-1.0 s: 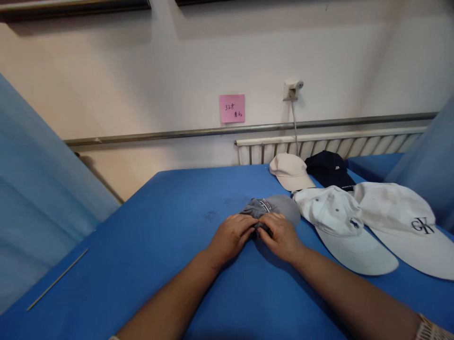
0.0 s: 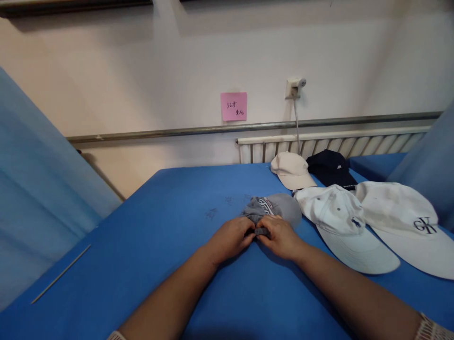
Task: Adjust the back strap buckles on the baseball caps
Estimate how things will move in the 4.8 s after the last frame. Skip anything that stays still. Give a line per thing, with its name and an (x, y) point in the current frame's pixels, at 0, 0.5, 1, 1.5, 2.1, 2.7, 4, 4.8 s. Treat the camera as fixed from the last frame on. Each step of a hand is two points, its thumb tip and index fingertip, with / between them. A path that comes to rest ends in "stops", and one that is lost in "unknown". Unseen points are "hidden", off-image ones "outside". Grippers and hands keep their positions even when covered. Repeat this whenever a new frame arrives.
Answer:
gray baseball cap: (270, 207) (270, 207) (270, 207) (270, 206) (270, 205) (271, 207) (270, 210) (260, 213)
left hand: (254, 237)/(256, 234) (249, 234)/(256, 232) (253, 235)/(260, 234) (254, 230)/(261, 230) (255, 231)/(262, 226) (251, 221)/(255, 226) (234, 218)/(238, 220) (238, 226)/(239, 228)
right hand: (260, 235)/(259, 232) (259, 236)/(259, 234) (260, 232)/(261, 233) (260, 228)/(261, 231) (261, 227)/(262, 229) (258, 231)/(262, 234) (259, 246)/(258, 247) (277, 212)/(277, 205)

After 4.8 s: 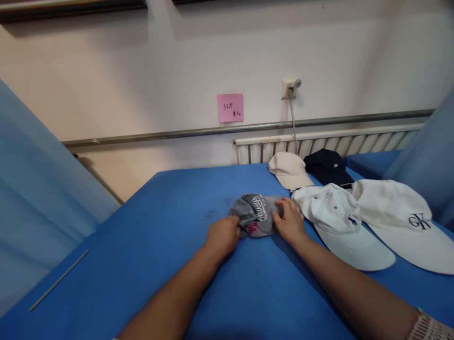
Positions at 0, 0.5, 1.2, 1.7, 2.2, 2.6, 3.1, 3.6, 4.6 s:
gray baseball cap: (258, 213) (221, 197) (193, 208) stops
pale blue cap with polo logo: (340, 219) (340, 219) (340, 219) (343, 214) (301, 211) (303, 216) stops
left hand: (237, 227)/(238, 229) (241, 219)/(240, 200) (162, 233)/(168, 232) (219, 226)/(222, 220) (257, 220)/(250, 203) (257, 221)/(253, 211) (261, 228)/(260, 217) (257, 220)/(261, 221) (260, 222)/(255, 218)
right hand: (275, 212)/(275, 205) (259, 234)/(253, 232) (259, 234)/(254, 233) (303, 200)/(308, 189) (279, 215)/(271, 211) (262, 227)/(260, 221) (262, 223)/(264, 228) (258, 229)/(258, 215) (265, 226)/(262, 225)

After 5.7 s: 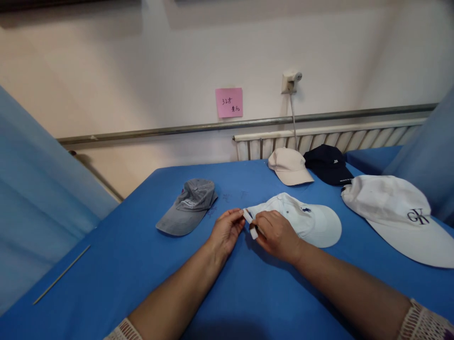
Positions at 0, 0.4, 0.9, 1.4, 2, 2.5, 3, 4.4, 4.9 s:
left hand: (246, 215)/(241, 212) (252, 218)/(246, 216) (246, 212)/(240, 214) (256, 219)/(251, 211) (252, 213)/(243, 206) (261, 234)/(262, 220) (255, 218)/(254, 215) (264, 229)/(260, 215) (260, 225)/(255, 224)
right hand: (257, 229)/(255, 231) (257, 232)/(253, 228) (257, 230)/(255, 229) (256, 229)/(255, 231) (257, 221)/(259, 228) (260, 218)/(261, 215) (255, 233)/(259, 222) (260, 218)/(256, 222) (257, 228)/(256, 220)

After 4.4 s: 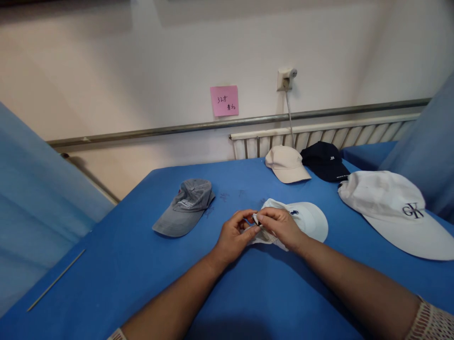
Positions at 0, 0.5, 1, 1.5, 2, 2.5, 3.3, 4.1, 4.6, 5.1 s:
pale blue cap with polo logo: (292, 220) (291, 220) (290, 219) (290, 220) (263, 241) (260, 240) (250, 184) (184, 204) stops
beige baseball cap: (287, 164) (287, 164) (287, 164) (287, 164) (287, 164) (287, 164) (287, 164) (287, 164) (278, 160) (266, 191)
left hand: (261, 229)/(257, 214) (257, 224)/(252, 224) (257, 225)/(252, 227) (259, 226)/(255, 227) (234, 207)/(230, 219) (223, 202)/(224, 206) (239, 207)/(235, 198) unknown
right hand: (257, 217)/(254, 221) (254, 228)/(253, 220) (255, 228)/(253, 215) (256, 226)/(250, 218) (268, 210)/(260, 212) (279, 204)/(283, 208) (261, 218)/(259, 197) (288, 192)/(294, 184) (295, 182)/(296, 179) (302, 181)/(302, 176)

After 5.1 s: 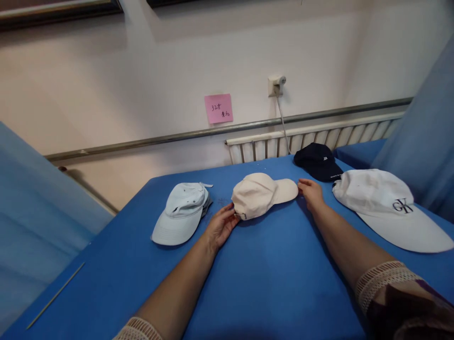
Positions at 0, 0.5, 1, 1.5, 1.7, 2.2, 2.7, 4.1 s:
beige baseball cap: (261, 195) (264, 200) (265, 196) (264, 199) (265, 199) (265, 198) (266, 198) (273, 174)
left hand: (236, 209)/(234, 204) (241, 220)/(240, 212) (243, 221)/(242, 212) (251, 232)/(252, 231) (251, 233)/(247, 232) (253, 227)/(248, 230) (248, 221)/(248, 215) (223, 207)/(213, 200)
right hand: (297, 183)/(297, 178) (254, 230)/(250, 221) (257, 223)/(250, 214) (256, 227)/(243, 216) (256, 228)/(246, 219) (256, 227)/(249, 220) (252, 227)/(250, 223) (291, 185)/(291, 181)

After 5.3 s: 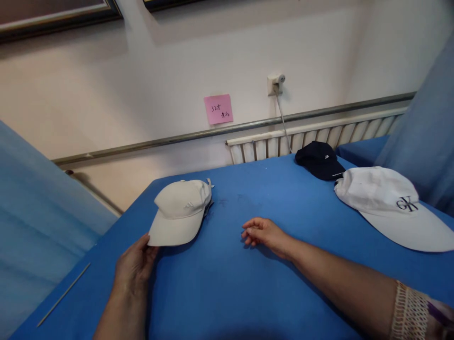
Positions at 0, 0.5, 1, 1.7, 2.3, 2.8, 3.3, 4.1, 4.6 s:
white CK baseball cap: (389, 203) (389, 203) (386, 195) (262, 200) (266, 200) stops
right hand: (245, 232)/(245, 229) (351, 224)/(352, 209) (425, 224)/(432, 219) (289, 185)/(290, 182) (258, 222)/(250, 218) (256, 227)/(244, 213) (259, 225)/(259, 222) (257, 223)/(255, 224) (260, 223)/(251, 217)

